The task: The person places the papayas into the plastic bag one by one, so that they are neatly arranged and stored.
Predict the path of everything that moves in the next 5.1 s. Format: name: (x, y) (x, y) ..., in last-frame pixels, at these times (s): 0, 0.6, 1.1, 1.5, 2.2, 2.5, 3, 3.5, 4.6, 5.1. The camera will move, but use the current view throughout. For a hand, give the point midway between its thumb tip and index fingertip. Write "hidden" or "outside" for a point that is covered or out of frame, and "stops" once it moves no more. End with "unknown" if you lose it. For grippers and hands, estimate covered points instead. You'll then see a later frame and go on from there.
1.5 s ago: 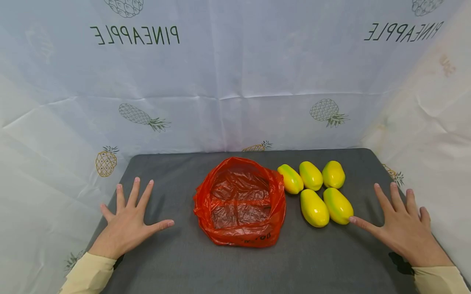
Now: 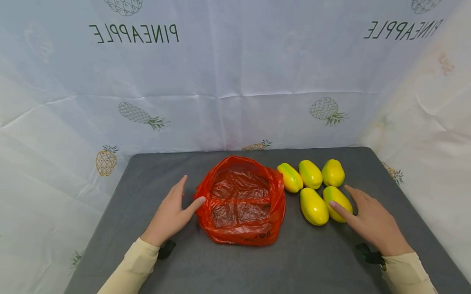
yellow-green papaya: (337, 204) (336, 203) (336, 203) (340, 201) (310, 176) (281, 174) (242, 176) (225, 178) (222, 179) (222, 180)
left hand: (192, 189) (202, 185) stops
right hand: (342, 197) (338, 198) (338, 198) (343, 196) (310, 175) (279, 170) (239, 177) (223, 178) (218, 179) (218, 180)

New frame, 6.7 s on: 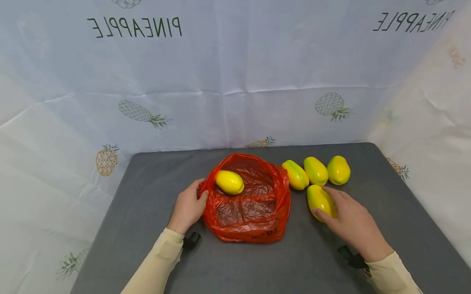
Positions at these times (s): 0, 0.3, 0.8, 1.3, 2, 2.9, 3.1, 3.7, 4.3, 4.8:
yellow-green papaya: (322, 203) (321, 203) (321, 202) (320, 203) (319, 202) (259, 187) (247, 192) (225, 206) (223, 210) (224, 210)
right hand: (319, 202) (318, 202) (318, 201) (318, 202) (317, 203) (256, 188) (243, 193) (222, 208) (219, 211) (220, 212)

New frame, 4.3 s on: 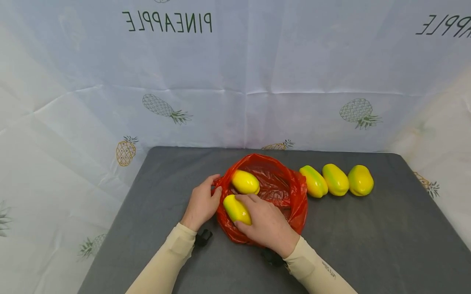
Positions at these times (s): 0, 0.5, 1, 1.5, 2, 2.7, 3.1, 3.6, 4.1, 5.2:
right hand: (234, 212) (235, 212) (234, 214) (238, 210) (299, 179) (367, 166) (374, 168) (370, 173) (369, 175) (373, 174)

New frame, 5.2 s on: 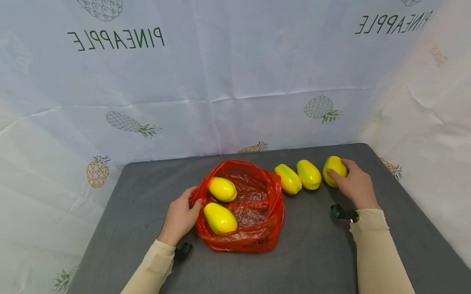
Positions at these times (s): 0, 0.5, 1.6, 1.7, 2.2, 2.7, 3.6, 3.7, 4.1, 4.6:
yellow-green papaya: (335, 171) (336, 167) (265, 168) (260, 170) (247, 178) (243, 183) (237, 180) stops
right hand: (341, 165) (342, 160) (265, 165) (259, 168) (244, 178) (240, 182) (234, 179) stops

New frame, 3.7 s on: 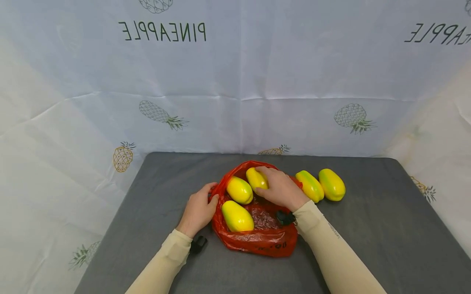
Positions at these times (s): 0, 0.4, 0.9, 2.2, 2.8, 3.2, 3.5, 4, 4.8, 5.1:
right hand: (255, 180) (254, 179) (253, 179) (259, 178) (307, 170) (328, 172) (338, 172) (336, 176) stops

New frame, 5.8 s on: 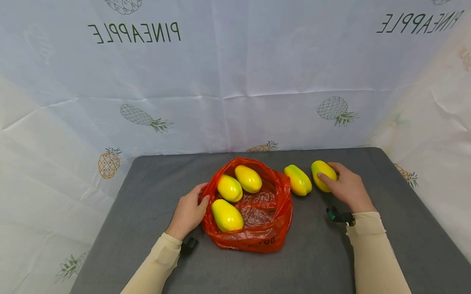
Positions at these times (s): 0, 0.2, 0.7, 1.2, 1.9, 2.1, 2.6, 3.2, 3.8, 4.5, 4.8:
yellow-green papaya: (324, 176) (325, 176) (327, 172) (320, 168) (295, 177) (289, 179) (265, 191) (258, 213) (258, 221) stops
right hand: (327, 169) (328, 169) (331, 166) (322, 163) (295, 173) (288, 175) (261, 189) (253, 213) (254, 224) stops

